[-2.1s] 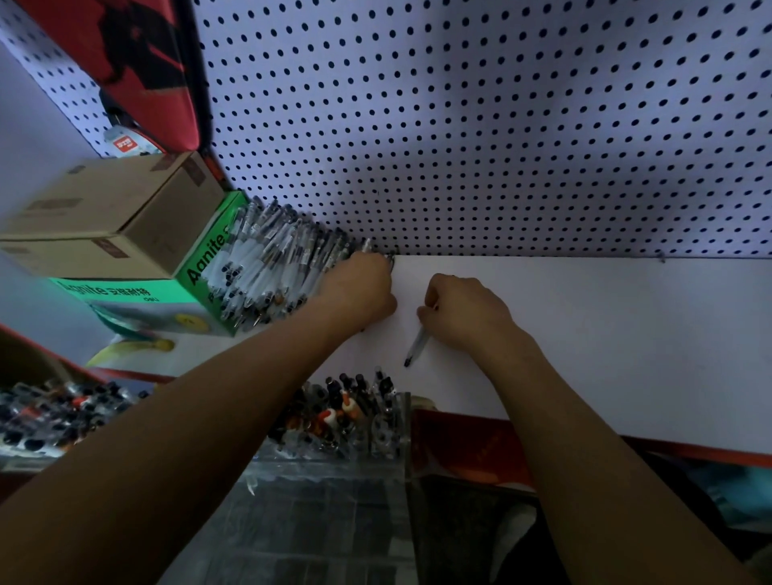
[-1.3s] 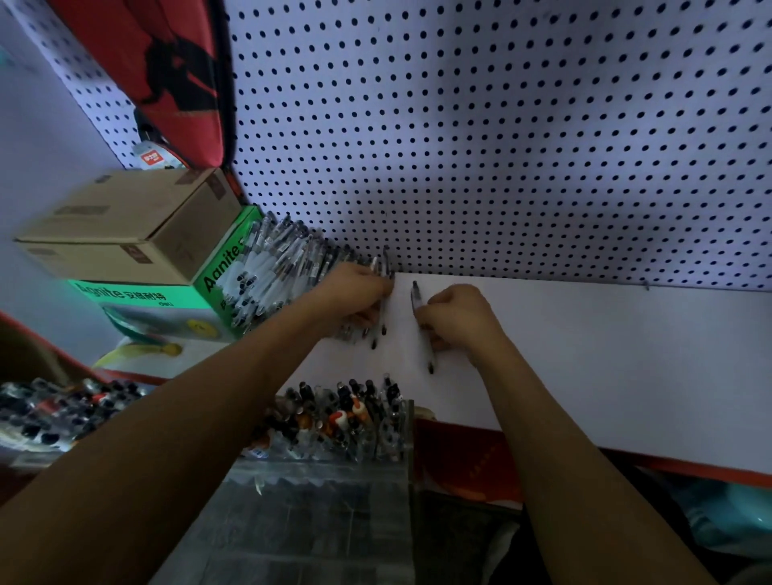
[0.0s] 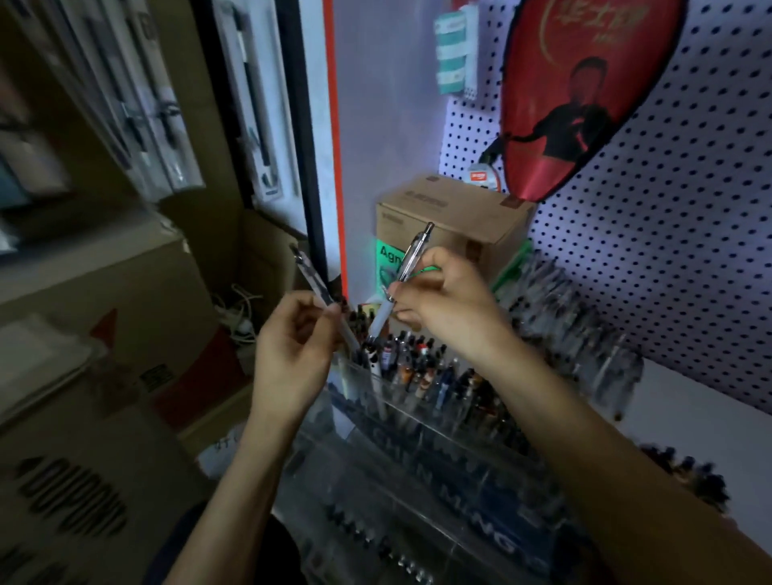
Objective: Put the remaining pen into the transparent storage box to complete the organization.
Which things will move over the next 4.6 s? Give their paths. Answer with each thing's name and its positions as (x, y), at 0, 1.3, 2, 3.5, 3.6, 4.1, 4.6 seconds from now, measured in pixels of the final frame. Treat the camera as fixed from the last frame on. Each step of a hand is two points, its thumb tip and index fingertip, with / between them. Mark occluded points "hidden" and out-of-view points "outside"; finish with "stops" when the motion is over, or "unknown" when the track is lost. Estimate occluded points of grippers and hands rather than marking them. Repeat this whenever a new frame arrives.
clear pen with silver clip: (401, 281) (369, 318) (377, 334) hidden hidden hidden hidden
clear pen with black clicker: (327, 300) (356, 323) (358, 325) hidden hidden hidden hidden
left hand: (332, 305)/(330, 315) (358, 310)/(356, 302) (359, 313)/(357, 310) (330, 333)/(308, 299) (331, 331)/(315, 299) (330, 334)/(318, 295) (334, 332)/(325, 299)
right hand: (391, 287)/(407, 281) (366, 302)/(368, 296) (376, 317)/(382, 322) (362, 328)/(374, 304) (359, 327)/(376, 291) (343, 343)/(350, 294) (349, 350)/(361, 306)

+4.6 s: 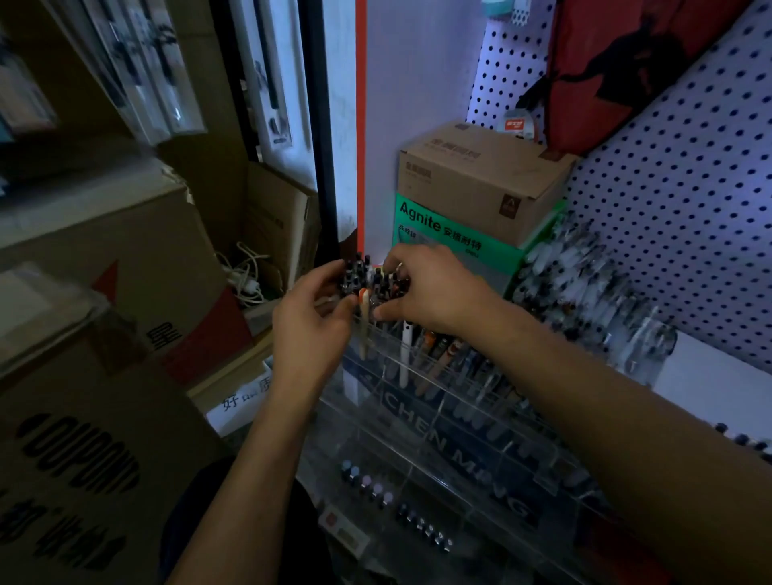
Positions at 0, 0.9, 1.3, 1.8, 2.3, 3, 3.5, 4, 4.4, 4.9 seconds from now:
clear pen with white label: hidden hidden hidden (683, 378) (746, 358) outside hidden hidden hidden hidden
clear pen with dark clicker: hidden hidden hidden (699, 379) (755, 368) outside outside hidden hidden hidden
left hand: (353, 293)/(344, 256) (674, 319)/(686, 314) (677, 354)/(667, 359) (684, 379)/(683, 368) (753, 369)/(727, 367) outside (651, 548)/(664, 514) (746, 494)/(770, 476) (720, 352)/(729, 354) (659, 347)/(670, 338)
right hand: (370, 313)/(382, 266) (765, 336)/(760, 328) (755, 408)/(753, 406) (750, 399)/(753, 395) outside outside (720, 572)/(737, 550) outside (768, 352)/(765, 351) (744, 382)/(747, 380)

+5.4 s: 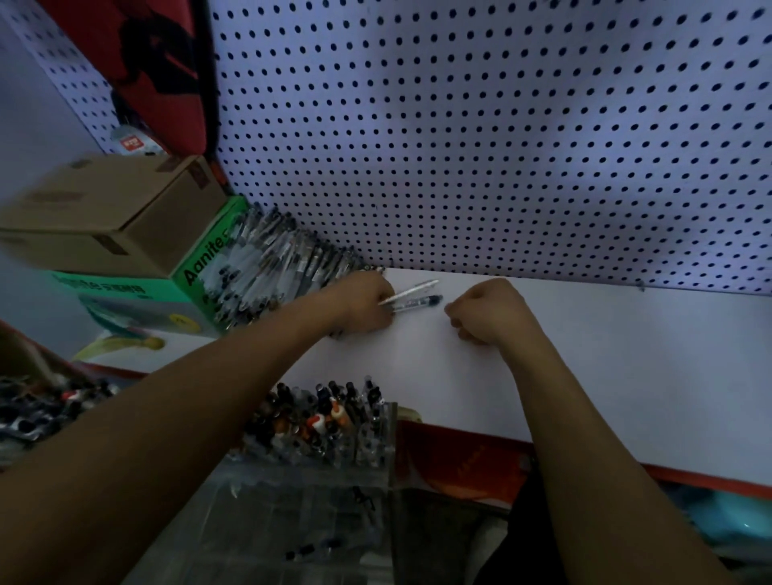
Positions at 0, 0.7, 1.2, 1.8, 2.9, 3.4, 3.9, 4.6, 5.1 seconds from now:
slim white pen: (398, 296) (344, 237) (278, 410) (336, 509) (338, 524) stops
blue-grey grip pen: (403, 306) (413, 281) (399, 421) (356, 539) hidden hidden hidden hidden hidden
clear pen with blue-grey top: hidden hidden hidden hidden hidden hidden (369, 298) (374, 265) (366, 314)
grey grip pen with silver tip: hidden hidden hidden hidden hidden hidden (377, 303) (378, 282) (374, 315)
translucent gel pen: hidden hidden hidden hidden hidden hidden (385, 303) (374, 314) (374, 314)
left hand: (384, 314)/(375, 321) (339, 233)/(361, 242) (255, 459)/(271, 431) (326, 536)/(323, 530) (335, 322)/(345, 314) (339, 299)/(331, 296) (354, 309)/(347, 304) (376, 294)/(363, 308) (371, 326)/(370, 343)
right hand: (454, 311)/(462, 319) (449, 254)/(429, 263) (423, 362)/(400, 364) (344, 541)/(351, 502) (380, 301)/(378, 304) (406, 322)/(415, 319) (412, 320)/(420, 319) (418, 298)/(422, 300) (391, 302)/(390, 305)

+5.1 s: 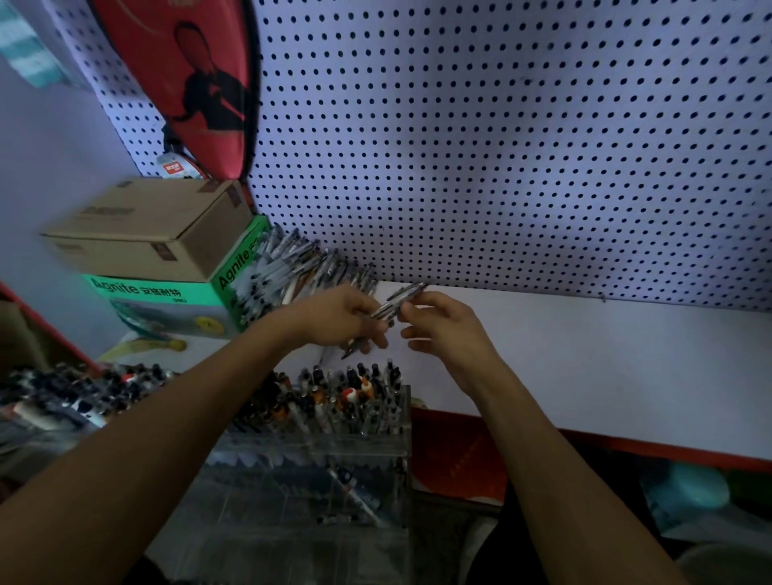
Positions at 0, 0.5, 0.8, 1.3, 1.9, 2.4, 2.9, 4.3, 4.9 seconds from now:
clear pen with blue-grey top: (381, 314) (347, 249) (327, 388) (367, 492) hidden hidden hidden hidden hidden
grey grip pen with silver tip: (388, 315) (440, 328) (434, 414) (383, 498) hidden hidden hidden hidden hidden
translucent gel pen: (383, 318) (383, 318) (383, 318) (383, 318) (383, 318) (383, 318) (381, 321) (425, 324) (452, 365)
translucent gel pen: hidden hidden hidden hidden hidden hidden hidden (346, 296) (329, 365)
left hand: (386, 323)/(384, 339) (345, 281)/(369, 261) (341, 403)/(361, 388) (361, 489)/(369, 474) (308, 428)/(317, 413) (332, 319)/(325, 327) (327, 334)/(316, 343) (348, 302)/(352, 309) (334, 400)/(345, 381)
right hand: (404, 303)/(401, 307) (459, 291)/(448, 288) (447, 387)/(441, 385) (383, 491)/(383, 472) (398, 444)/(395, 444) (402, 309)/(400, 309) (392, 306)/(387, 310) (419, 332)/(428, 336) (425, 393)/(414, 385)

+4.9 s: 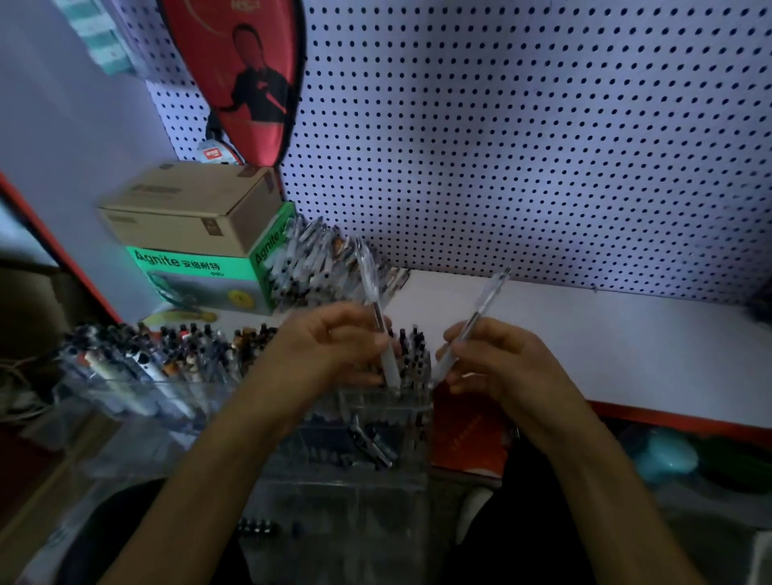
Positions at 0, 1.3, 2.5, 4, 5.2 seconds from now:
translucent gel pen: (470, 328) (417, 450) hidden hidden hidden
translucent gel pen: (378, 316) (401, 447) hidden hidden hidden
left hand: (385, 342)/(387, 332) (384, 450)/(400, 431) (357, 459)/(360, 443) (376, 444)/(376, 424) (398, 288)/(397, 287)
right hand: (451, 346)/(441, 341) (418, 446)/(414, 438) (418, 459)/(415, 453) (394, 457)/(397, 449) (428, 285)/(430, 284)

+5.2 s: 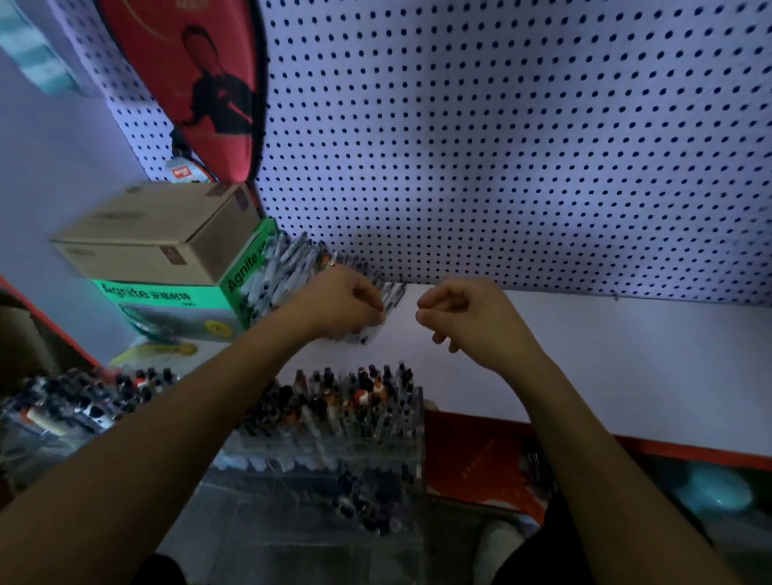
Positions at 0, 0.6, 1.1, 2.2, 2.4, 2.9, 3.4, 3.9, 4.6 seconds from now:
clear retractable pen: hidden (402, 311) (400, 309) (410, 308) (425, 308) (428, 266) (359, 459) hidden hidden
frosted pen with black clip: hidden hidden hidden (414, 312) (433, 310) (477, 292) (444, 446) (407, 504) hidden
left hand: (385, 313)/(384, 312) (394, 325)/(381, 319) (395, 321)/(398, 306) (417, 308)/(402, 321) (431, 311)/(431, 319) (433, 249)/(446, 233) (352, 429)/(370, 410) (351, 485)/(354, 472) (352, 484)/(366, 467)
right hand: (417, 311)/(420, 308) (451, 337)/(453, 324) (450, 345)/(451, 328) (457, 328)/(458, 327) (471, 299)/(468, 306) (529, 265)/(511, 272) (488, 365)/(464, 375) (401, 473)/(398, 460) (404, 471)/(401, 471)

